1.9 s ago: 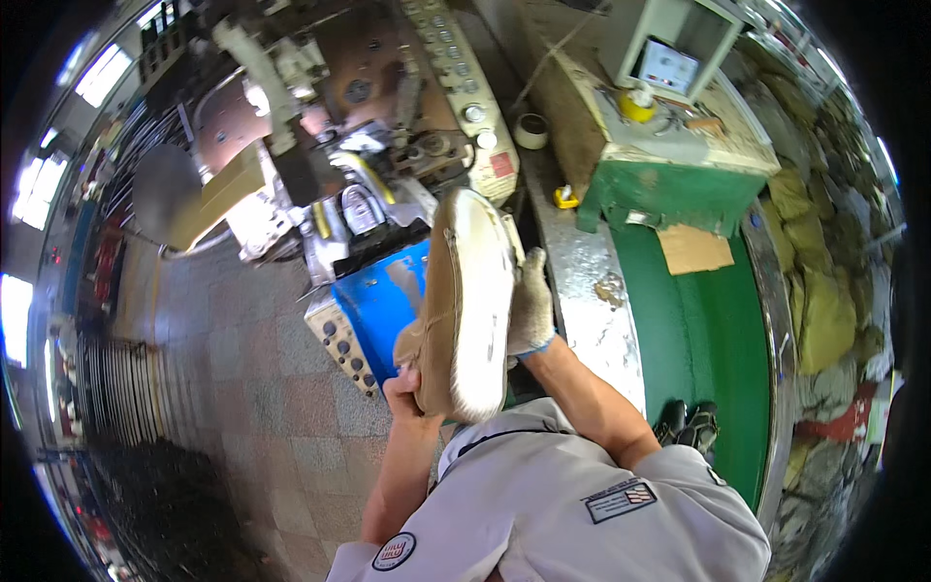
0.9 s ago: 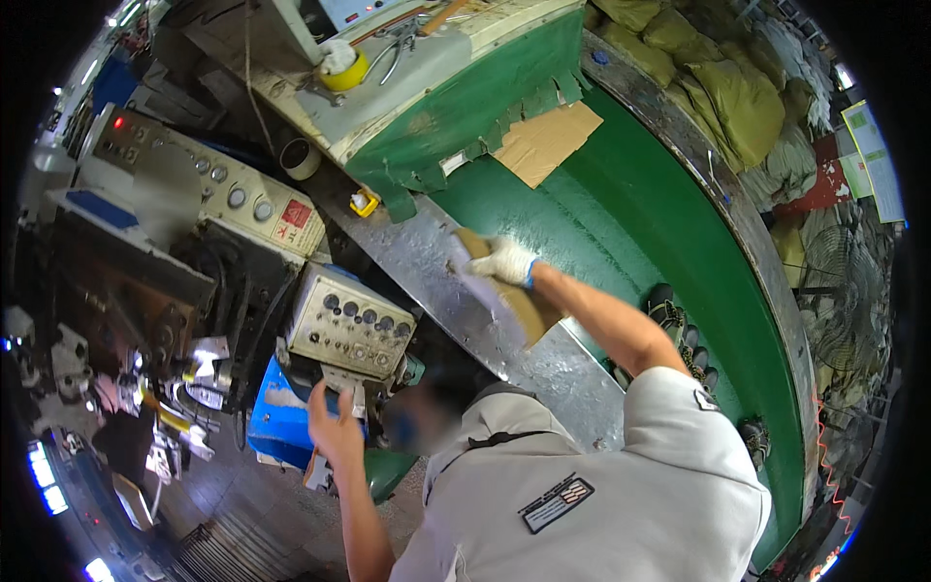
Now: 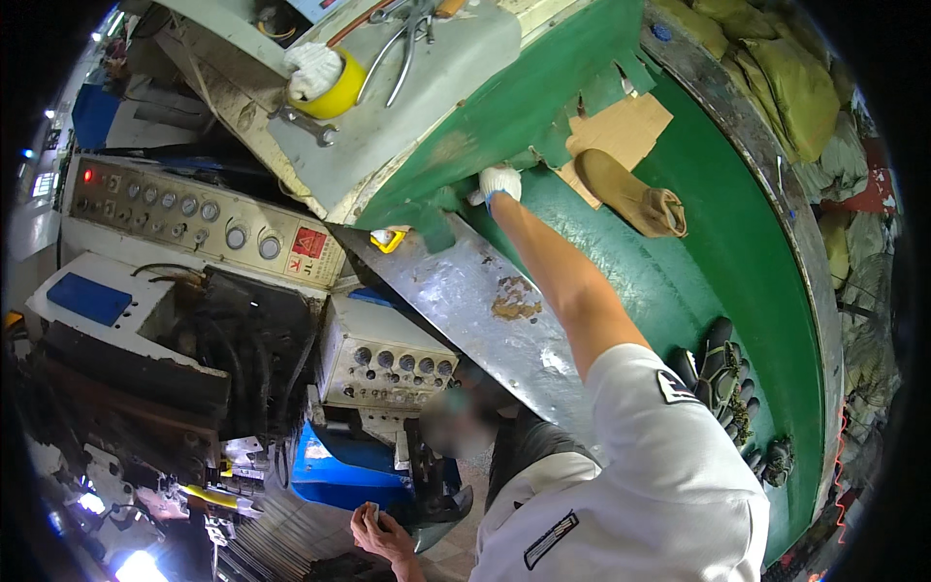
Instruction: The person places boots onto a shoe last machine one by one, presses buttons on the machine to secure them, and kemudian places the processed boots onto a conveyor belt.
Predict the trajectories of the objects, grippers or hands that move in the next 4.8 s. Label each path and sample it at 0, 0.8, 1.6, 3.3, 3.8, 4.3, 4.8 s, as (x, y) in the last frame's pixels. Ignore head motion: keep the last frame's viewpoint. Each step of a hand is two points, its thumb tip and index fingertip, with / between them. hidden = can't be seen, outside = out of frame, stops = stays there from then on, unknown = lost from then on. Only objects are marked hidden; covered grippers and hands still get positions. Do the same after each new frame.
tan suede boot: hidden (401, 469) (282, 497) (299, 469) (284, 510) stops
left hand: (379, 515)/(372, 507) (338, 487)/(332, 462) (266, 506)/(254, 492) (298, 494)/(305, 482) (302, 526)/(285, 520) stops
right hand: (474, 181)/(493, 176) (402, 458)/(388, 447) (266, 489)/(259, 470) (300, 467)/(304, 443) (525, 323)/(528, 310) (594, 128)/(603, 136) (605, 104)/(611, 109)

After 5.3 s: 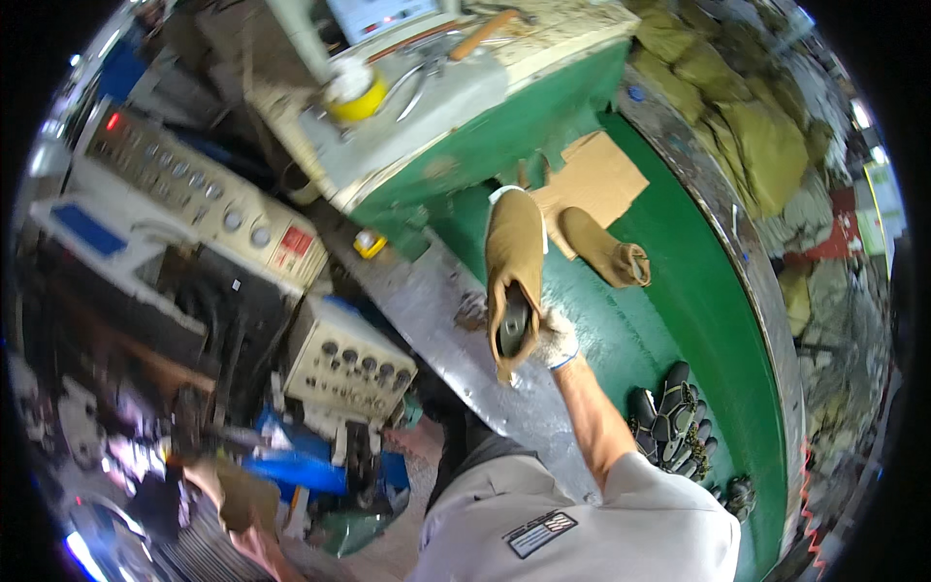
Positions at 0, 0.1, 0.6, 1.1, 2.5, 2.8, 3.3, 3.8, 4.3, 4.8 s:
tan suede boot: (514, 276) (474, 332) (288, 498) (232, 490) (225, 478) (222, 485) (225, 478) (221, 486) stops
left hand: (251, 510)/(236, 505) (261, 514)/(242, 507) (264, 489)/(263, 467) (234, 491)/(225, 476) (244, 470)/(249, 457) (235, 477)/(240, 463) (244, 470)/(253, 458) (186, 444)/(175, 437) (184, 441)/(175, 433) (201, 461)/(197, 456)
right hand: (544, 309)/(509, 290) (511, 326)/(471, 321) (297, 477)/(290, 451) (237, 462)/(235, 442) (225, 453)/(229, 437) (233, 462)/(225, 442) (226, 451)/(227, 437) (230, 442)/(234, 432) stops

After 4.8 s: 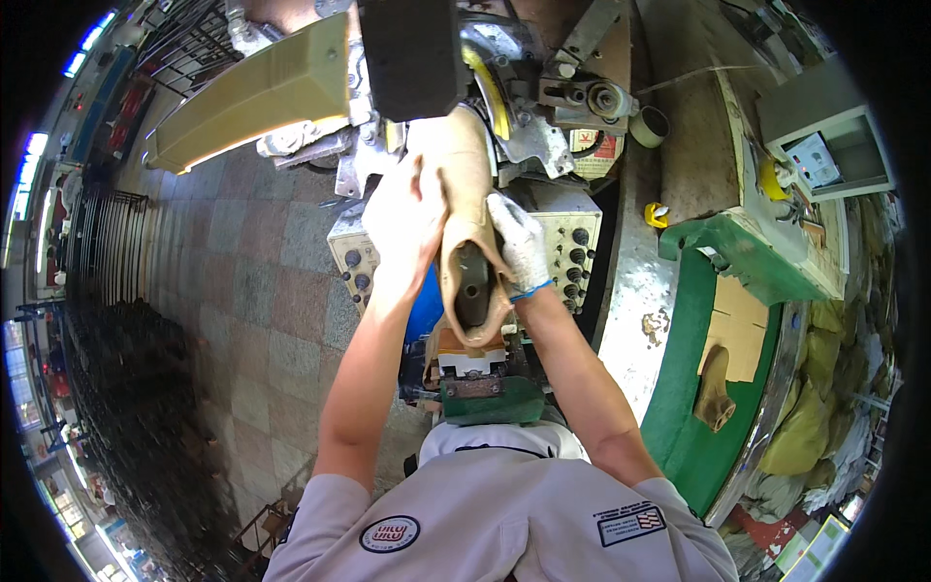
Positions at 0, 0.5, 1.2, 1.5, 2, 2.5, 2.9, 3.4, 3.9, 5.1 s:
tan suede boot: hidden hidden hidden hidden hidden hidden hidden (389, 366) (602, 406) (687, 411)
tan suede boot: (465, 218) (456, 220) (451, 213) (452, 211) (456, 217) (453, 246) (453, 246) (453, 246) (453, 246) (624, 361)
left hand: (429, 169)/(414, 160) (424, 217)/(450, 217) (432, 219)/(460, 222) (430, 219)/(453, 219) (436, 226)/(453, 226) (424, 273)/(424, 265) (451, 336)/(440, 323) (382, 391)/(387, 367) (440, 354)/(432, 344) (553, 405)/(578, 367)
right hand: (489, 206)/(484, 194) (480, 216)/(482, 197) (489, 205)/(487, 196) (487, 212)/(486, 201) (490, 208)/(482, 215) (533, 231)/(514, 226) (587, 299)/(576, 287) (604, 319)/(586, 298) (632, 359)/(594, 333) (718, 386)/(689, 343)

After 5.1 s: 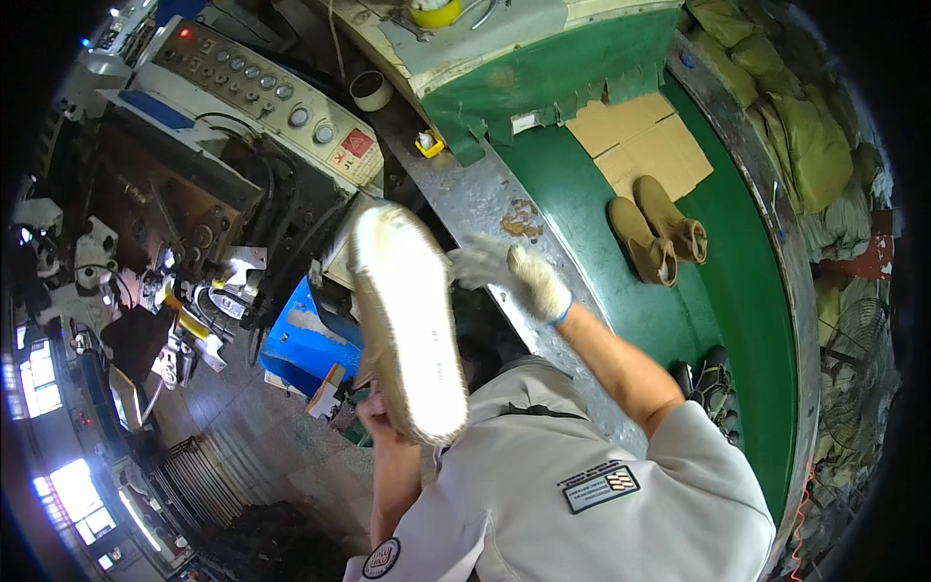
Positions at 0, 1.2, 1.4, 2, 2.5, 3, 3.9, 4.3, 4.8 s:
tan suede boot: (407, 320) (706, 178) (693, 195) (703, 207) stops
tan suede boot: hidden hidden hidden hidden (491, 219) (333, 339) (266, 340) (266, 341) (271, 325)
left hand: (373, 401)/(390, 353) (351, 376)/(341, 370) (349, 381)/(342, 374) (356, 382)/(353, 375) (376, 368)/(365, 358) (284, 330)/(290, 329) (257, 359)/(270, 341) (255, 356)/(268, 339) (234, 341)/(246, 322)
right hand: (516, 247)/(477, 233) (675, 180)/(690, 157) (671, 190)/(681, 182) (519, 120)/(526, 131) (512, 222)/(490, 217) (326, 317)/(325, 312) (257, 322)/(261, 319) (253, 324)/(254, 311) (289, 306)/(288, 306)

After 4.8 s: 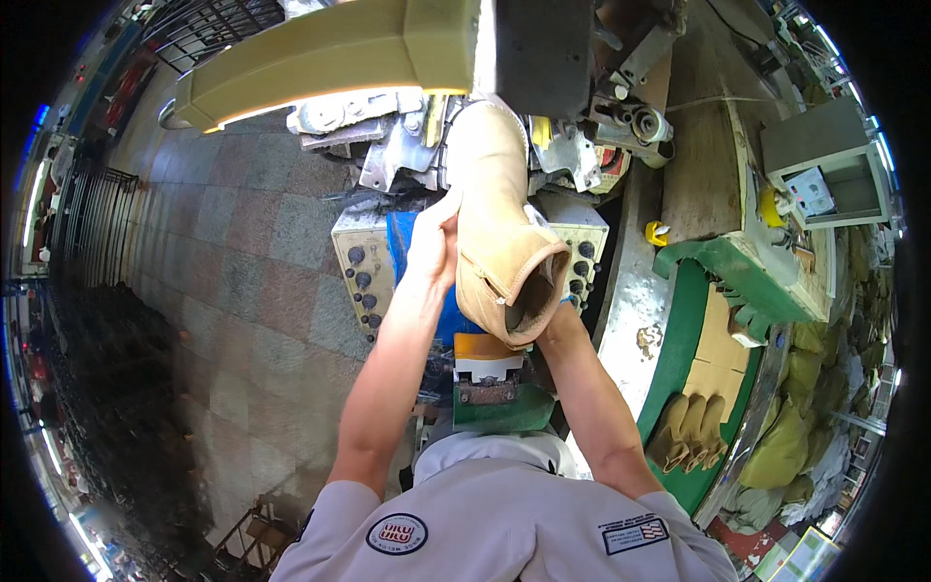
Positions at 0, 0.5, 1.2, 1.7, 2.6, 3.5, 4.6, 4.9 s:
tan suede boot: (499, 226) (485, 226) (483, 224) (487, 228) (481, 221) (473, 224) (492, 231) (489, 233)
left hand: (451, 189)/(477, 188) (445, 208)/(479, 216) (446, 208)/(479, 220) (450, 217)/(484, 225) (446, 207)/(477, 223) (437, 216)/(464, 213) (486, 284)/(460, 244) (484, 284)/(458, 245)
right hand: (535, 236)/(514, 225) (503, 225)/(509, 204) (501, 227)/(504, 209) (516, 221)/(509, 220) (507, 219)/(504, 206) (508, 219)/(499, 215) (602, 337)/(591, 322) (608, 334)/(594, 321)

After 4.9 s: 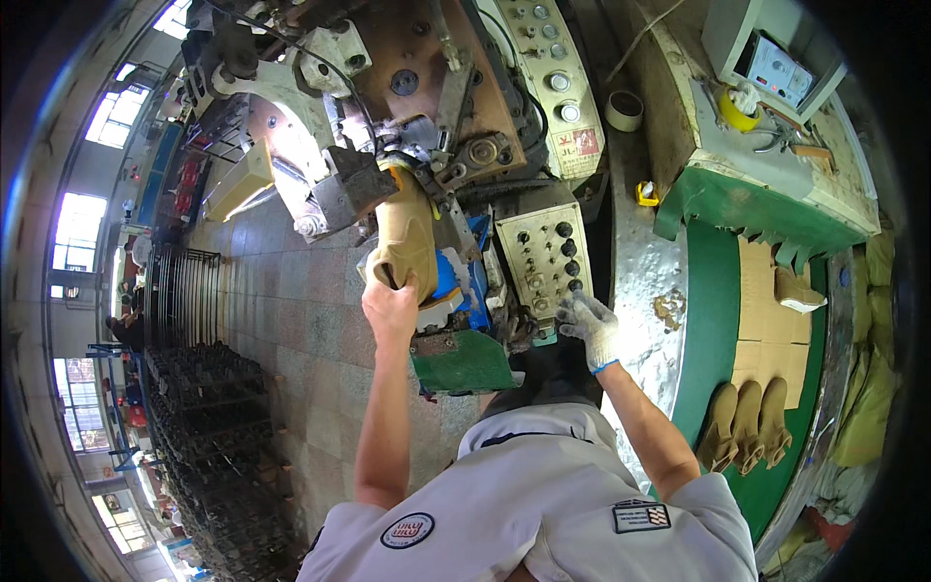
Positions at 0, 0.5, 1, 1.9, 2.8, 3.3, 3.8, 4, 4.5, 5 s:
tan suede boot: (406, 236) (398, 235) (386, 284) (596, 401) (717, 362) (718, 375) stops
tan suede boot: (797, 291) (797, 291) (797, 291) (797, 291) (797, 291) (796, 300) (802, 312) (745, 330) (522, 307) (426, 292)
left hand: (413, 272)/(387, 250) (416, 273)/(391, 246) (382, 308)/(387, 270) (601, 401)/(609, 348) (473, 329)/(464, 317) (474, 331)/(471, 326) (475, 329)/(473, 323) (499, 313)/(496, 308) (488, 227)/(487, 227) (387, 206)/(399, 218)
right hand: (580, 301)/(575, 293) (579, 311)/(575, 300) (540, 288)/(516, 271) (626, 345)/(613, 315) (708, 355)/(711, 358) (783, 294)/(783, 311) (782, 337)/(777, 320) (734, 333)/(722, 312) (560, 294)/(542, 279) (465, 270)/(460, 261)

